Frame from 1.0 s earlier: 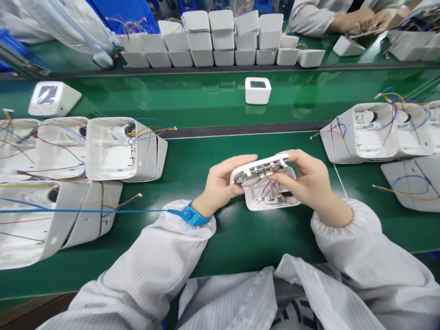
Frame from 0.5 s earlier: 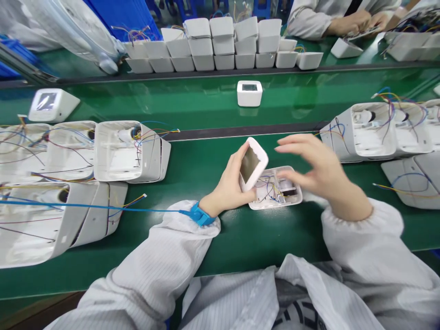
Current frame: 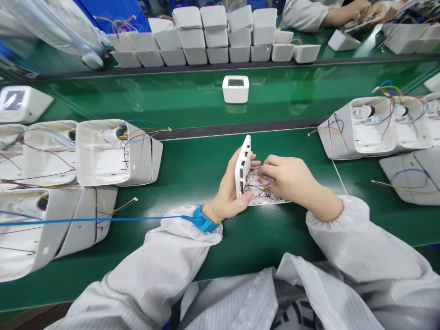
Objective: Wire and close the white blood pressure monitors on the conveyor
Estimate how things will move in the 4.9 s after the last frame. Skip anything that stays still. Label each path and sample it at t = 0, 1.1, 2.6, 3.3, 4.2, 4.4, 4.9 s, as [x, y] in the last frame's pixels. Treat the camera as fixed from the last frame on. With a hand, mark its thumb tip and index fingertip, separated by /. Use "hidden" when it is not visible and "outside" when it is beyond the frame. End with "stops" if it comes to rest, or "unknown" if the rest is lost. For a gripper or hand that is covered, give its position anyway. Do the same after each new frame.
white monitor front cover with display: [243, 167] [248, 168] [250, 166] [254, 168] [272, 182] stops
white monitor base with wires: [268, 189] [268, 189] [268, 189] [268, 189] [280, 186] [278, 189] [274, 189]
left hand: [254, 196]/[250, 154] [256, 201]/[253, 151] [255, 197]/[254, 154] [263, 196]/[254, 152] [266, 205]/[274, 166] [271, 215]/[271, 169] [272, 203]/[271, 166]
right hand: [261, 175]/[261, 175] [259, 172]/[258, 175] [260, 198]/[265, 193] [267, 176]/[267, 182] [280, 169]/[269, 169] [270, 155]/[263, 153] [265, 153]/[265, 149]

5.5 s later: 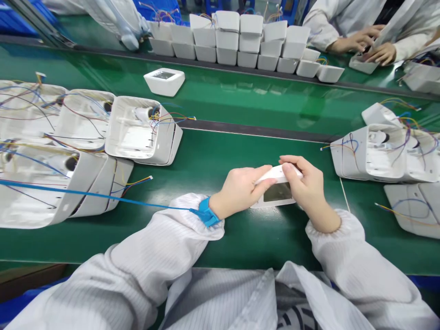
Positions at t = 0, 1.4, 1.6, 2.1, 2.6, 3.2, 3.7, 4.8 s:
white monitor front cover with display: [276, 191] [268, 154] [265, 169] [261, 173] [269, 162] [283, 100] stops
white monitor base with wires: [276, 178] [270, 158] [265, 160] [262, 166] [271, 149] [282, 107] stops
white monitor base with wires: [380, 115] [380, 115] [380, 115] [380, 115] [380, 115] [380, 115] [380, 115] [311, 112]
left hand: [275, 181]/[273, 171] [255, 155]/[252, 143] [272, 180]/[254, 139] [276, 181]/[258, 156] [271, 177]/[256, 139] [268, 182]/[268, 173] [268, 183]/[268, 177] [268, 182]/[268, 177]
right hand: [283, 165]/[280, 162] [271, 172]/[273, 165] [272, 176]/[278, 158] [270, 173]/[271, 161] [285, 161]/[288, 150] [296, 144]/[297, 134] [281, 155]/[278, 155] [304, 125]/[304, 122]

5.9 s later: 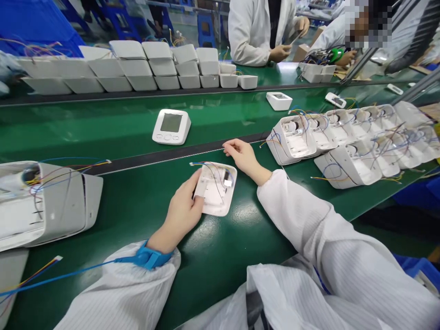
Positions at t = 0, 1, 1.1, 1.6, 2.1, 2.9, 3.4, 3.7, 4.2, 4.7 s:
white monitor base with wires: [216, 189] [226, 203] stops
left hand: [198, 196]/[202, 171] [211, 197]/[216, 185] [212, 197]/[216, 185] [211, 197]/[216, 185] [212, 197]/[216, 185] [212, 199]/[215, 179] [214, 203]/[219, 196] [215, 203]/[220, 193] stops
right hand: [224, 146]/[222, 150] [216, 162]/[215, 165] stops

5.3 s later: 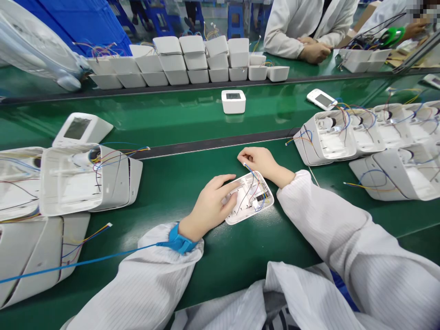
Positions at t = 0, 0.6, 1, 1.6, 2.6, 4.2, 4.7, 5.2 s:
right hand: [241, 158]/[240, 161] [241, 158]/[240, 161] [240, 158]/[240, 161] [241, 158]/[240, 161] [238, 154]/[238, 156] [240, 170]/[238, 169] [247, 179]/[252, 188] [243, 180]/[238, 181]

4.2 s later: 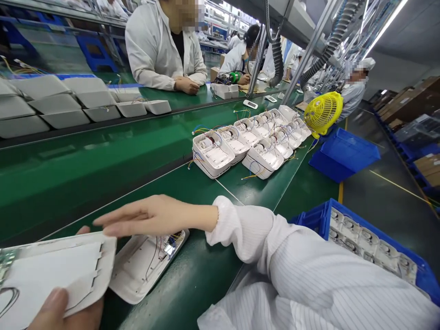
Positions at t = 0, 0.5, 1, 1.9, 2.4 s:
white monitor front cover with display: hidden hidden hidden [60, 291] [97, 273]
right hand: [101, 241]/[97, 241] [116, 246]/[142, 245] [113, 250]/[110, 252] [124, 241]/[126, 242] [113, 265]/[119, 267]

